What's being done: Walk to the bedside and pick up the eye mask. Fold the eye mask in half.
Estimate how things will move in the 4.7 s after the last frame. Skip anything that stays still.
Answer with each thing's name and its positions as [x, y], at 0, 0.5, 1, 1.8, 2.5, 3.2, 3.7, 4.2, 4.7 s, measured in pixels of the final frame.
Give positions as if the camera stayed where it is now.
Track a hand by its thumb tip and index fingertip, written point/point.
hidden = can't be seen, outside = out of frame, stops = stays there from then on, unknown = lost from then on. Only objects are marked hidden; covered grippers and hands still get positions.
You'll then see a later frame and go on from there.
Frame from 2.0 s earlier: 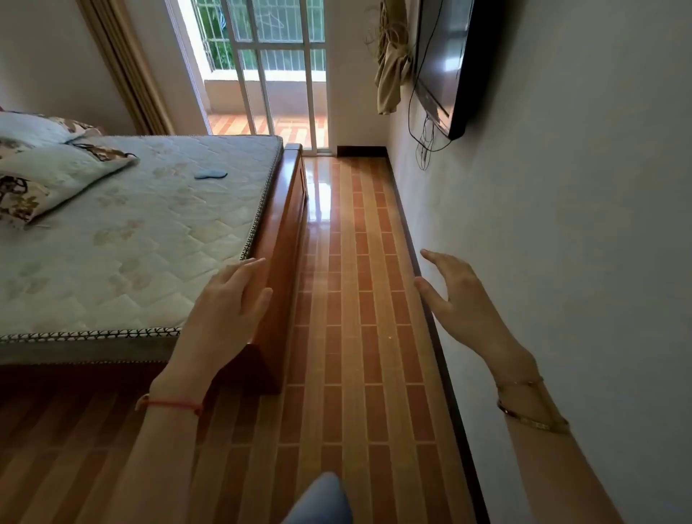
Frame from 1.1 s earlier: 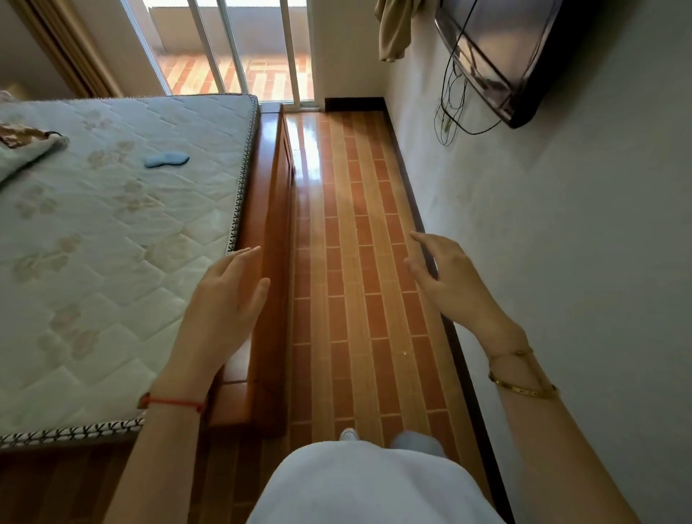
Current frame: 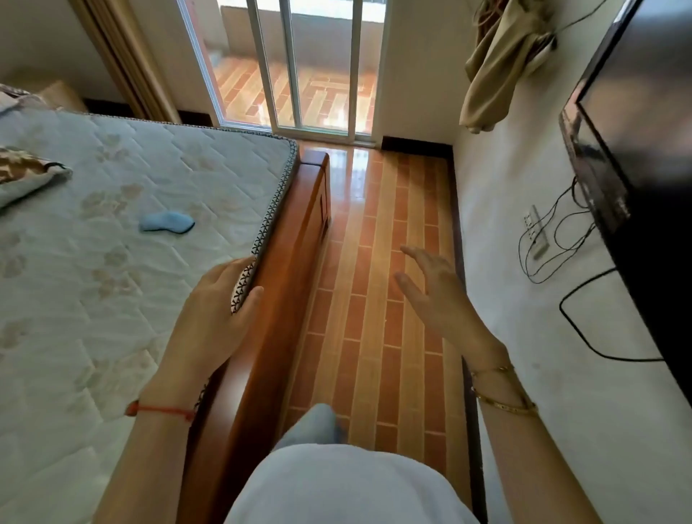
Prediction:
blue eye mask with black lining: [166, 221] [166, 221] [166, 221] [166, 221] [166, 221] [166, 220] [166, 207] [203, 228] [206, 231]
left hand: [258, 291]/[254, 257] [250, 172]/[244, 155] [206, 128]/[195, 117] [178, 130]/[157, 129] [166, 188]/[154, 187] [187, 221]/[176, 218] [164, 198]/[164, 199] [189, 232]/[191, 233] [194, 242]/[194, 247]
right hand: [393, 270]/[399, 241] [330, 160]/[331, 146] [271, 112]/[268, 104] [210, 109]/[201, 109] [168, 161]/[164, 162] [180, 199]/[176, 199] [183, 198]/[183, 202] [206, 205]/[207, 206] [203, 237]/[187, 235]

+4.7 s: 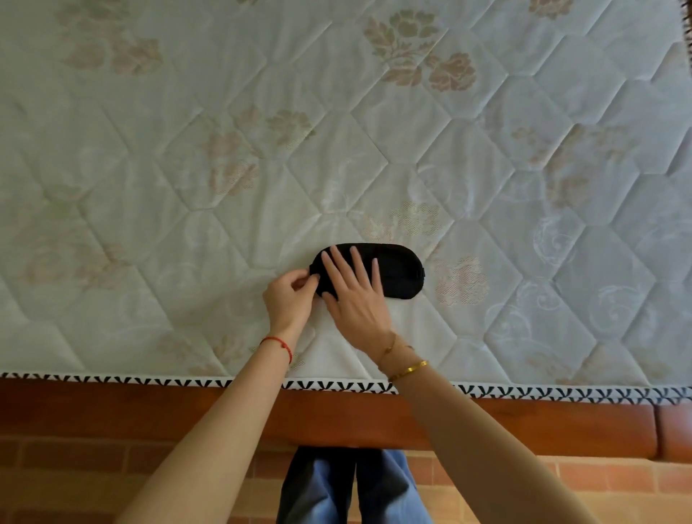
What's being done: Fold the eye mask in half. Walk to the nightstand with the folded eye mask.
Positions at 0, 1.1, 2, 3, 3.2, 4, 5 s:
blue eye mask with black lining: [370, 270] [392, 273] [400, 279] [581, 399] [672, 516] hidden hidden
left hand: [316, 273]/[314, 271] [379, 281]/[388, 268] [385, 288]/[379, 274] [569, 441]/[509, 353] outside/[597, 468] unknown
right hand: [328, 290]/[329, 254] [413, 271]/[394, 264] [421, 275]/[425, 277] [663, 407]/[605, 377] outside/[679, 458] unknown

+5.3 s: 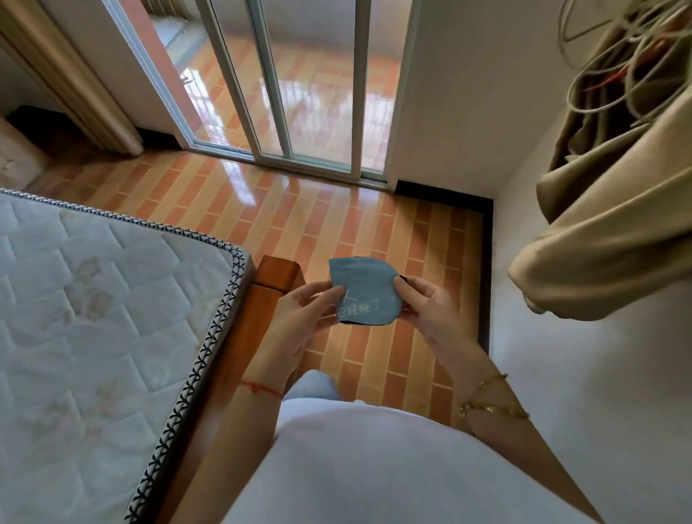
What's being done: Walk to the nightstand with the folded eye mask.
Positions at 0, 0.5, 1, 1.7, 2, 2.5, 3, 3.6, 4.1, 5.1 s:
blue eye mask with black lining: [365, 290] [386, 218] [366, 121] [322, 76] [303, 47] [268, 38] [196, 27] [107, 7] outside outside
left hand: [343, 288]/[342, 283] [368, 214]/[368, 211] [351, 120]/[350, 116] [309, 78]/[307, 75] [290, 51]/[287, 53] [259, 42]/[257, 47] [187, 32]/[185, 37] [95, 12]/[96, 18] outside outside
right hand: [393, 278]/[386, 277] [413, 212]/[406, 211] [388, 116]/[383, 116] [339, 69]/[334, 68] [315, 38]/[311, 36] [276, 23]/[271, 30] [201, 15]/[198, 17] outside outside outside

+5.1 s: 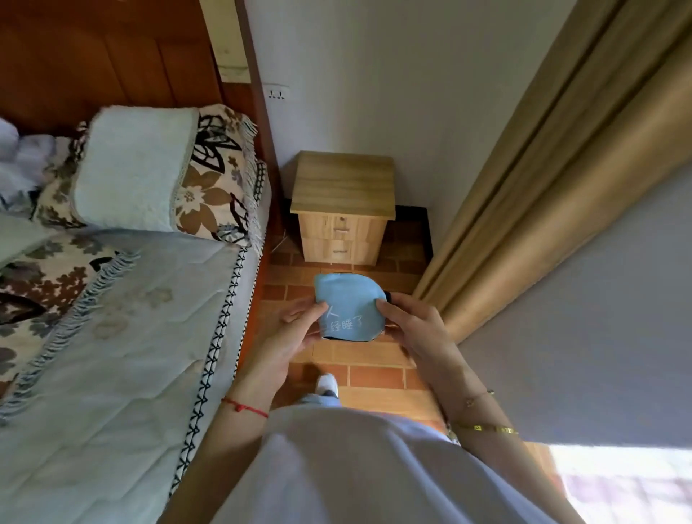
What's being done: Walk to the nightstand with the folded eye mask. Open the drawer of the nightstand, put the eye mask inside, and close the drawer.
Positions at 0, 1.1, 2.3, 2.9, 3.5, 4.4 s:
blue eye mask with black lining: [350, 307] [351, 167] [343, 240] [351, 243] stops
wooden drawer with lock and metal handle: [342, 228] [342, 228] [342, 228] [342, 228] [340, 228] [337, 241]
left hand: [328, 305]/[328, 302] [339, 169]/[338, 167] [337, 243]/[334, 240] [336, 231]/[338, 234] [336, 229]/[339, 230] [337, 247]/[337, 248]
right hand: [376, 302]/[370, 299] [369, 166]/[367, 167] [353, 239]/[350, 238] [360, 242]/[358, 241] stops

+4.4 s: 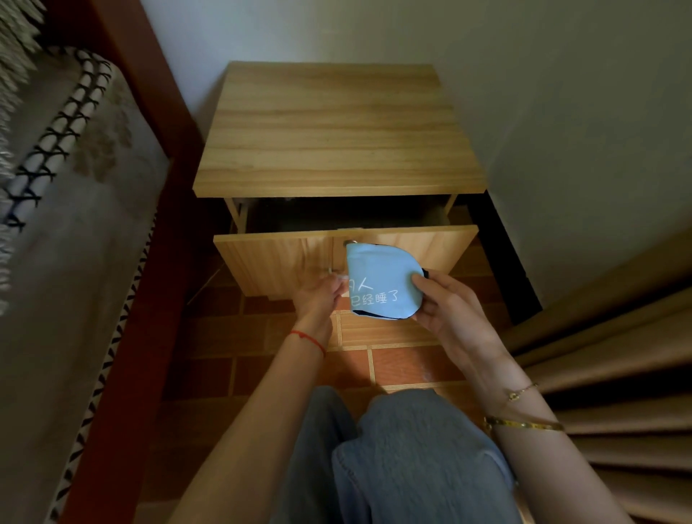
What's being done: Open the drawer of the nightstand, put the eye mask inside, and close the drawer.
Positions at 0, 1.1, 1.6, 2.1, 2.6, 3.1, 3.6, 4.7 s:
blue eye mask with black lining: [384, 281] [365, 309] [355, 239] [350, 227] [349, 246] [346, 256] stops
wooden drawer with lock and metal handle: [339, 263] [343, 302] [343, 302] [343, 302] [343, 302] [343, 302] [343, 302] [350, 278]
left hand: [342, 279]/[342, 281] [324, 310]/[336, 314] [326, 256]/[319, 240] [329, 253]/[324, 242] [326, 273]/[327, 275] [317, 248]/[313, 234] [306, 291]/[301, 291] [306, 264]/[312, 261]
right hand: [413, 277]/[405, 273] [396, 286]/[396, 280] [381, 238]/[378, 235] [366, 244]/[373, 236] [363, 257]/[367, 255] [376, 234]/[376, 229] [384, 276]/[383, 284] [399, 253]/[388, 255]

